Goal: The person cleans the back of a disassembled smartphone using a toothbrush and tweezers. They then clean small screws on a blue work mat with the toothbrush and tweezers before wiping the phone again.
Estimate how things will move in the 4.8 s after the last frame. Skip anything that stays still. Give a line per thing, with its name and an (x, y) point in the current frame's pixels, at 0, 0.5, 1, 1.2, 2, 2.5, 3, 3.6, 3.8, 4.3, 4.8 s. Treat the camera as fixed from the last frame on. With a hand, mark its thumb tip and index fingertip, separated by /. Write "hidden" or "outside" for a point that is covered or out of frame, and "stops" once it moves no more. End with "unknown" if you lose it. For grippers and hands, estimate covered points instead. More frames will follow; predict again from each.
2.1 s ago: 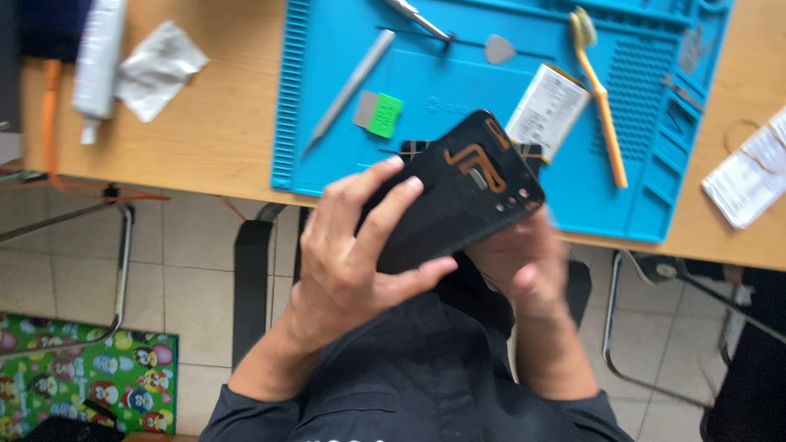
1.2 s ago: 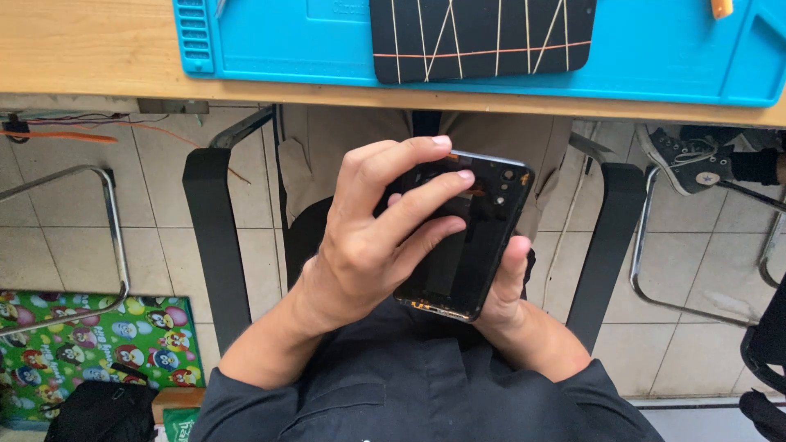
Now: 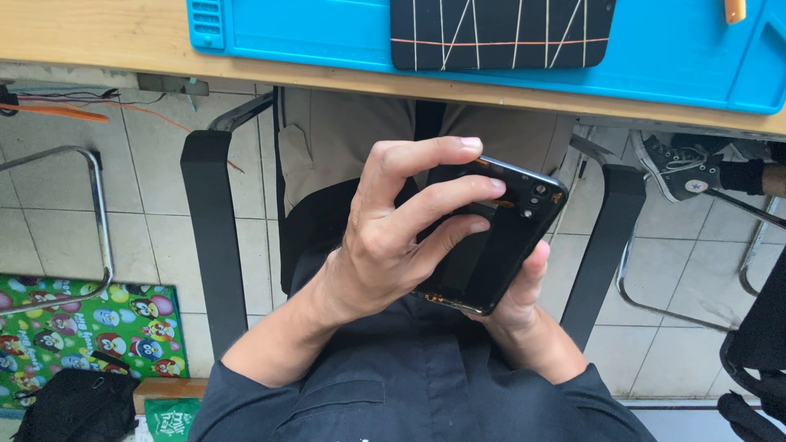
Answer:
black phone back cover: (489, 236) (492, 238) (444, 311) (429, 337) (494, 253) (501, 267) (498, 273) (503, 249) (501, 251) (517, 263) (514, 262)
left hand: (481, 208)/(492, 184) (480, 211)/(491, 188) (439, 286)/(428, 288) (413, 320)/(396, 316) (484, 236)/(490, 215) (487, 246)/(494, 232) (484, 251)/(491, 239) (489, 233)/(495, 209) (495, 253)/(488, 178) (484, 268)/(483, 233) (486, 258)/(488, 240)
right hand: (545, 254)/(478, 195) (573, 228)/(496, 196) (477, 364)/(448, 288) (452, 393)/(439, 319) (536, 294)/(457, 245) (543, 243)/(463, 202) (541, 222)/(463, 181) (565, 255)/(485, 196) (566, 255)/(487, 198) (586, 262)/(486, 204) (576, 283)/(476, 206)

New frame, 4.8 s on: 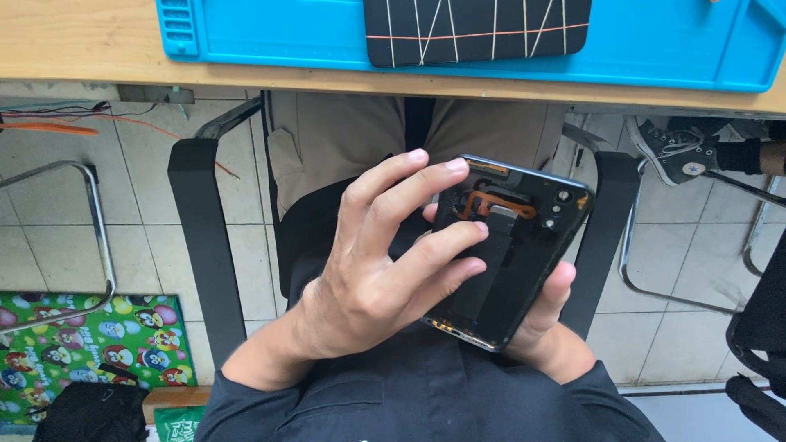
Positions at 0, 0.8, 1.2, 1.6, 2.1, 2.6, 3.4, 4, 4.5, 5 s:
black phone back cover: (506, 253) (450, 240) (451, 234) (695, 142) outside (762, 28) outside outside outside outside
phone wrapped in rubber bands: (476, 25) (476, 25) (476, 25) (476, 25) outside outside outside stops
left hand: (477, 250)/(478, 232) (419, 257)/(423, 213) (429, 280)/(430, 215) (483, 76)/outside (486, 34)/outside outside outside outside outside outside
right hand: (570, 272)/(467, 199) (417, 303)/(463, 238) (426, 298)/(468, 225) (783, 180)/(710, 66) outside outside outside (498, 16)/outside (545, 20)/outside outside

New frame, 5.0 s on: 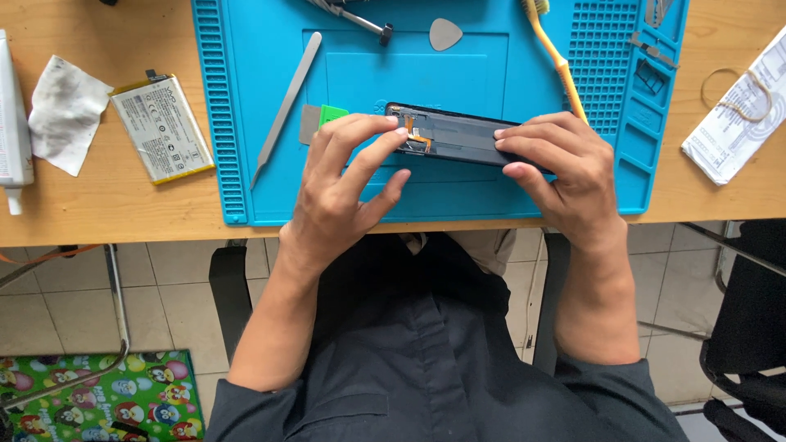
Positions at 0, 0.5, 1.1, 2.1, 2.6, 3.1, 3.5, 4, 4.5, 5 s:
black phone back cover: (459, 138) (453, 156) (423, 161) (449, 155) (442, 156) (442, 157) (441, 157) (441, 154) (447, 153) (460, 153)
metal tweezers: (287, 107) (287, 107) (289, 99) (564, 143) (509, 150) (498, 154) (523, 108) (518, 155) (525, 163) (501, 187)
left hand: (408, 166)/(404, 135) (428, 200)/(430, 145) (280, 129)/(266, 126) (414, 135)/(413, 105) (416, 135)/(412, 104) (418, 134)/(411, 104) (418, 135)/(413, 94) (418, 135)/(415, 93) (424, 121)/(412, 110) (421, 122)/(416, 114)
right hand: (500, 164)/(498, 148) (483, 195)/(497, 166) (445, 175)/(438, 155) (529, 133)/(513, 110) (452, 130)/(454, 124) (444, 129)/(445, 125) (453, 109)/(451, 103) (457, 135)/(455, 132) (478, 141)/(474, 136) (479, 168)/(481, 152)

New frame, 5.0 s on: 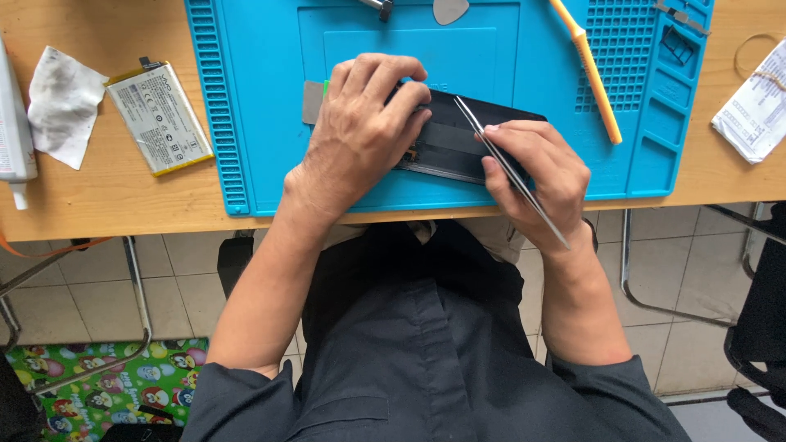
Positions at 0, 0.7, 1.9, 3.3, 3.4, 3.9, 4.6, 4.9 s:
black phone back cover: (467, 136) (472, 140) (474, 142) (447, 122) (432, 126) (383, 205) (324, 235) (327, 232)
metal tweezers: (511, 172) (506, 170) (509, 176) (543, 120) (545, 134) (562, 236) (443, 267) (441, 264)
thin black strip: hidden hidden (458, 96) (281, 156) stops
left hand: (425, 104)/(419, 95) (435, 94)/(427, 96) (442, 78)/(434, 94) (275, 200)/(243, 173) (329, 235)/(283, 191) (385, 231)/(349, 163) (287, 231)/(289, 191) (287, 229)/(289, 190)
right hand: (486, 152)/(488, 134) (477, 150)/(478, 133) (487, 150)/(482, 142) (508, 110)/(499, 107) (500, 129)/(493, 128) (550, 236)/(557, 177) (407, 257)/(404, 246) (405, 253)/(402, 245)

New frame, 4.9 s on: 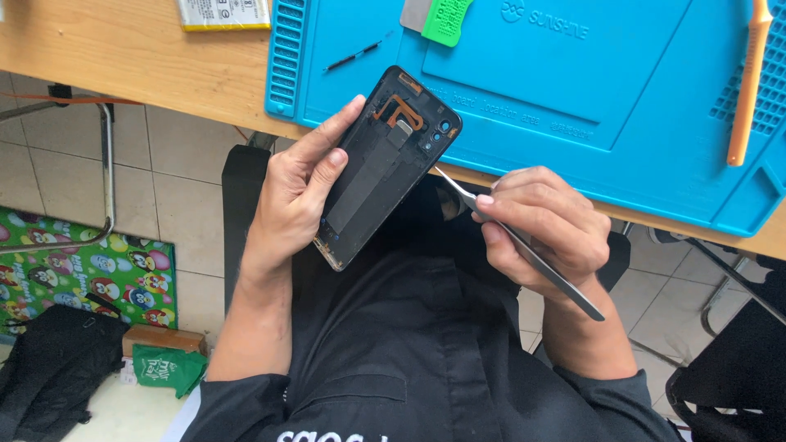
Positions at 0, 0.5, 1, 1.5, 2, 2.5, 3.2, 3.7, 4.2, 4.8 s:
black phone back cover: (384, 168) (386, 166) (385, 167) (385, 166) (388, 164) (390, 161) (393, 158) (374, 148) (497, 113) (510, 94)
metal tweezers: (521, 243) (523, 239) (509, 249) (514, 227) (513, 266) (491, 266) (505, 266) (729, 64) (704, 78) (704, 78)
yellow toothbrush: (755, 43) (755, 43) (755, 43) (755, 43) (755, 43) (755, 43) (755, 43) (755, 43) outside (724, 173)
left hand: (339, 150)/(355, 103) (336, 147)/(354, 101) (335, 144)/(351, 101) (337, 145)/(351, 100) (339, 144)/(354, 98) (340, 143)/(354, 96) (342, 142)/(355, 93) (357, 178)/(312, 95) (473, 108)/(525, 65) (470, 73)/(524, 62)
right hand: (479, 219)/(478, 208) (477, 210)/(471, 205) (463, 221)/(453, 218) (480, 205)/(465, 193) (476, 240)/(466, 231) (454, 242)/(445, 235) (472, 244)/(456, 232) (752, 22)/outside outside (676, 161)/(674, 147)

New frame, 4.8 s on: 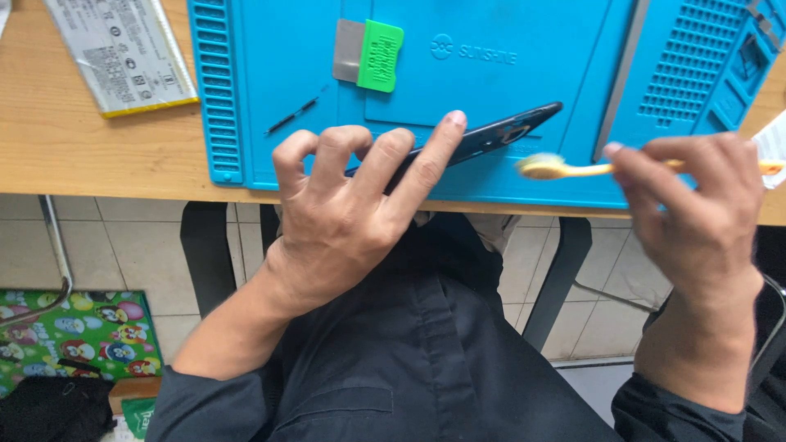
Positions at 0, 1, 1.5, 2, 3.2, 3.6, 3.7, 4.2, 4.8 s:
black phone back cover: (448, 147) (456, 153) (451, 157) (447, 150) (58, 151) outside outside (141, 1) (141, 1)
yellow toothbrush: (657, 167) (617, 155) (622, 154) (616, 155) (638, 206) (389, 257) (424, 240) (618, 224) (754, 28)
thin black strip: (293, 115) (293, 115) (293, 115) (293, 115) (293, 115) (293, 115) (293, 115) (293, 115) (452, 121)
left hand: (406, 133)/(456, 116) (411, 142)/(464, 124) (417, 140)/(462, 124) (389, 132)/(457, 113) (33, 215)/outside outside outside (263, 123)/(236, 97) (451, 134)/(443, 142)
right hand: (614, 160)/(610, 149) (563, 145)/(561, 147) (568, 138)/(571, 142) (562, 131)/(558, 140) (632, 225)/(641, 195) (438, 294)/(398, 277) (488, 257)/(455, 251) (605, 231)/(618, 209) (611, 47)/outside

